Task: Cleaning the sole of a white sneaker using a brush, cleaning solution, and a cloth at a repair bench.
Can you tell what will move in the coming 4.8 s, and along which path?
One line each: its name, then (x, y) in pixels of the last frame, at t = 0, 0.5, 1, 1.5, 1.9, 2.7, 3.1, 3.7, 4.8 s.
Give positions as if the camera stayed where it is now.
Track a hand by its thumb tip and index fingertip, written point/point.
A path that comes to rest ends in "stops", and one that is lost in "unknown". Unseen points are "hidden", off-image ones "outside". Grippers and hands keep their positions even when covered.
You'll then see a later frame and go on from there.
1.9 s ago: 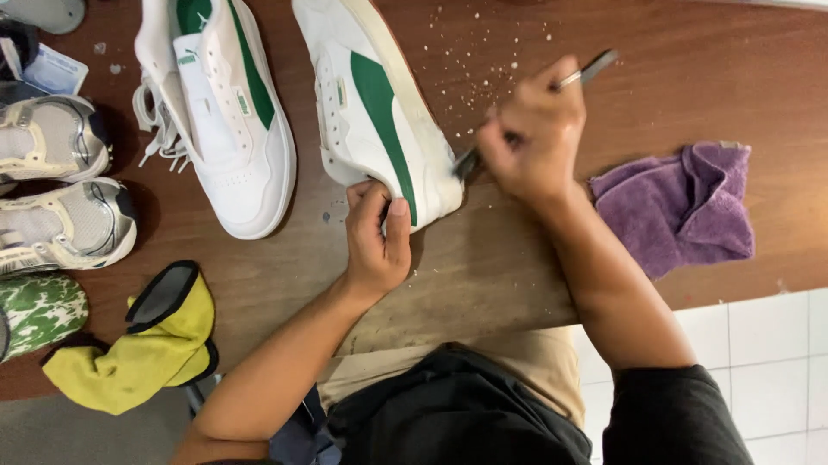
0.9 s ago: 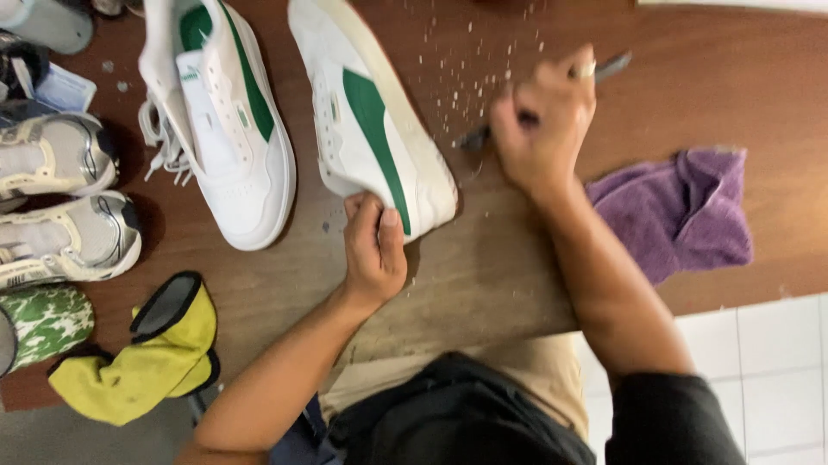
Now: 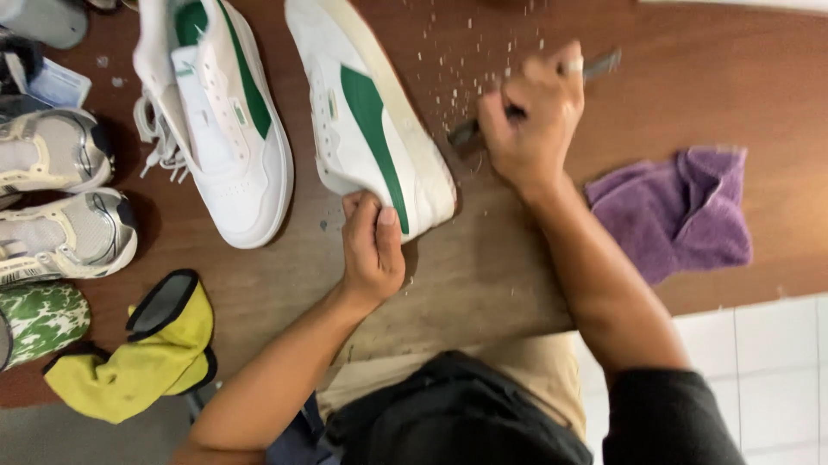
black cleaning brush: (533, 101) (510, 116) (504, 123) (534, 96) (502, 126) (525, 98) (539, 103) (538, 107) (494, 167)
right hand: (492, 93)/(512, 128) (475, 102)/(486, 135) (473, 106)/(485, 143) (502, 90)/(513, 123) (475, 115)/(479, 146) (492, 97)/(510, 127) (499, 98)/(510, 131) (504, 115)/(520, 146) (467, 158)/(493, 184)

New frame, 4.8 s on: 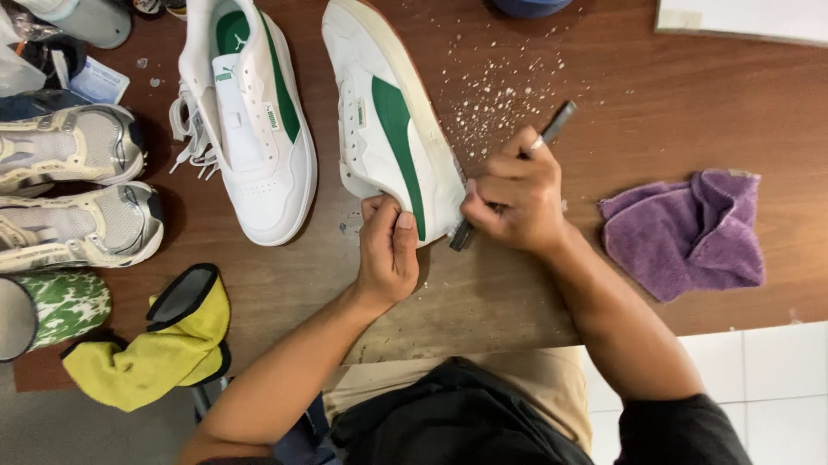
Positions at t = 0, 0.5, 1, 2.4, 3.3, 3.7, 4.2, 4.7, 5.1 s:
white sneaker with green stripe: (392, 124) (395, 123) (394, 120) (378, 115) (377, 124) (376, 124) (360, 127) stops
black cleaning brush: (512, 178) (550, 144) (526, 173) (574, 119) (602, 155) stops
purple cloth: (686, 232) (686, 232) (686, 232) (686, 232) (673, 240) (483, 261) (379, 238) (412, 261) (383, 200)
left hand: (405, 216)/(408, 238) (406, 217)/(406, 238) (405, 213)/(408, 238) (386, 206)/(389, 230) (382, 195)/(394, 200) (377, 196)/(393, 200) (368, 202)/(382, 222) (373, 200)/(388, 212) (371, 199)/(387, 220)
right hand: (485, 169)/(509, 195) (508, 144)/(522, 177) (475, 186)/(503, 208) (542, 104)/(557, 136) (698, 253)/(743, 245) (531, 212)/(531, 206) (397, 178)/(381, 132) (438, 226)/(423, 191) (393, 186)/(386, 154)

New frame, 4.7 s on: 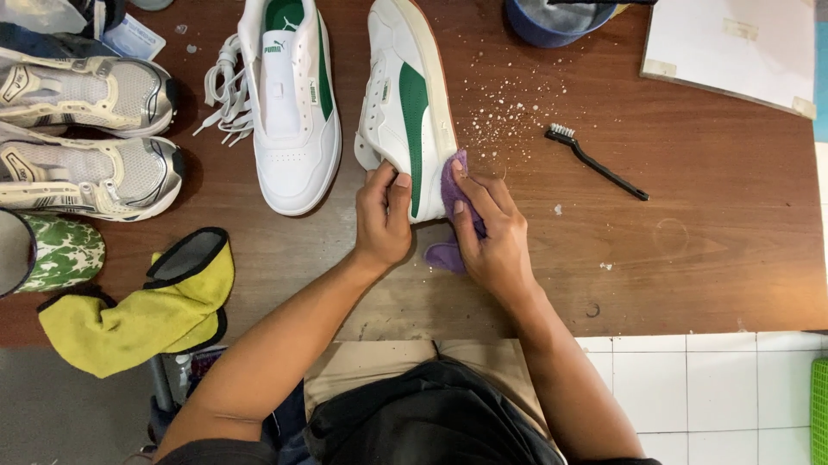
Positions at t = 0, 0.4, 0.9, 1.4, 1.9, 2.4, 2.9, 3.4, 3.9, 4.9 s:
white sneaker with green stripe: (409, 111) (408, 108) (411, 110) (413, 117) (413, 113) (416, 113) (416, 114) (429, 119) (477, 151) (475, 144)
purple cloth: (455, 213) (454, 144) (454, 179) (470, 226) (467, 209) (458, 218) (483, 221) (528, 231) (545, 213) (520, 223)
left hand: (402, 175)/(413, 189) (403, 172)/(413, 195) (407, 170)/(416, 189) (403, 172)/(413, 190) (399, 175)/(414, 181) (399, 175)/(414, 178) (400, 174)/(414, 185) (408, 184)/(418, 195) (436, 197)/(427, 217) (438, 200)/(429, 218)
right hand: (463, 202)/(452, 170) (435, 155)/(430, 128) (440, 188)/(437, 172) (443, 234)/(438, 221) (440, 217)/(437, 199) (429, 229)/(420, 211) (458, 235)/(453, 214) (502, 239)/(496, 222) (520, 225)/(514, 205) (496, 241)/(486, 225)

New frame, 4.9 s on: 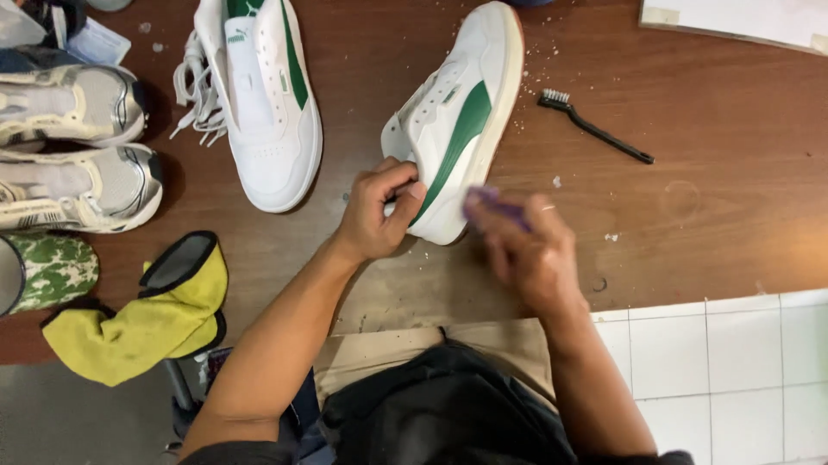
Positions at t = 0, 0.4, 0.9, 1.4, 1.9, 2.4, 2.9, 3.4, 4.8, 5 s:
purple cloth: (498, 211) (535, 203) (488, 218) (507, 223) (497, 228) (501, 220) (519, 210) (525, 207) (503, 220) (497, 240)
right hand: (485, 227)/(474, 210) (521, 207)/(509, 194) (486, 227)/(475, 216) (491, 231)/(485, 223) (482, 233)/(470, 223) (485, 235)/(475, 219) (502, 215)/(491, 208) (513, 224)/(499, 218) (489, 236)/(488, 214) (480, 267)/(476, 263)

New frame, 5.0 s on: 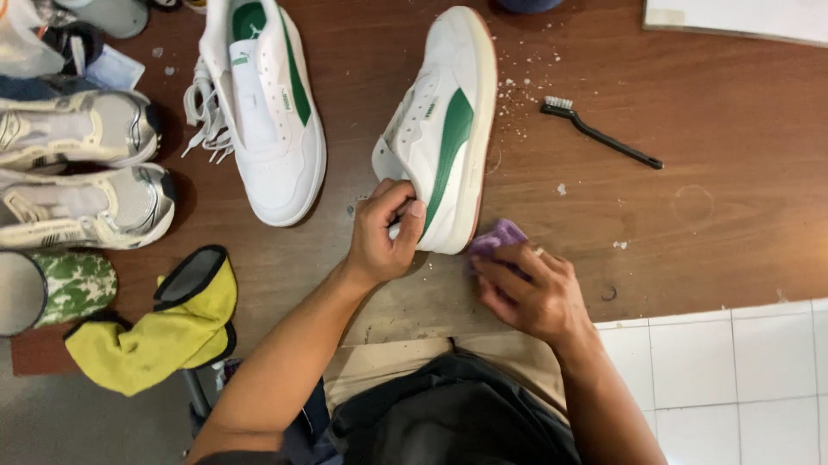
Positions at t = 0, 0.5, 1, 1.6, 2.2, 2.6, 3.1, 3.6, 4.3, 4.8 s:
white sneaker with green stripe: (445, 132) (446, 129) (446, 139) (413, 143) (414, 152) (414, 152) (409, 144) (406, 138) (409, 142) (410, 148)
black cleaning brush: (600, 137) (600, 137) (600, 137) (593, 135) (611, 133) (593, 139) (605, 61) outside outside (511, 101)
purple cloth: (498, 245) (591, 211) (622, 207) (612, 120) stops
left hand: (418, 200)/(424, 207) (425, 203)/(422, 215) (424, 203)/(421, 213) (383, 208)/(389, 200) (400, 226)/(391, 224) (385, 53)/(387, 43) (369, 35)/(387, 14) (392, 13)/outside (391, 13)/(417, 0) (418, 50)/outside
right hand: (481, 273)/(477, 268) (570, 239)/(568, 229) (616, 205)/(624, 185) (616, 160)/(630, 151) (630, 157)/(645, 146) (606, 149)/(627, 155) (627, 62)/(652, 81) outside outside (513, 106)/(527, 108)

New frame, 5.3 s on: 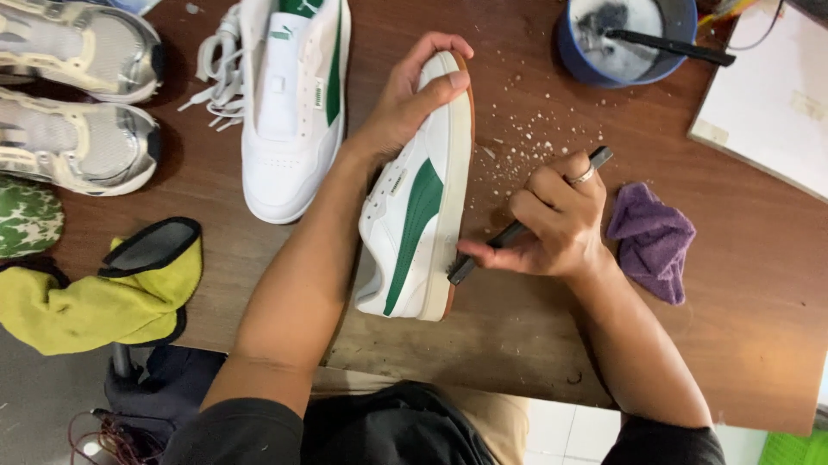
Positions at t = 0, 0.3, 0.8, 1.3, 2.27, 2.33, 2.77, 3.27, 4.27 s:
black cleaning brush: (528, 218) (509, 234) (536, 195) (541, 179) (492, 232) (499, 224) (533, 197) (531, 187) (524, 210)
left hand: (465, 79)/(468, 61) (471, 82)/(467, 73) (471, 87)/(469, 79) (471, 92)/(474, 81) (467, 89)/(470, 81) (468, 90)/(471, 82) (471, 91)/(474, 83) (475, 93)/(478, 84) (485, 93)/(484, 84)
right hand: (458, 245)/(529, 223) (453, 243)/(502, 236) (465, 221)/(515, 222) (470, 207)/(521, 209) (447, 226)/(487, 231) (446, 222)/(436, 254) (463, 205)/(518, 221) (456, 209)/(510, 219) (446, 215)/(501, 224)

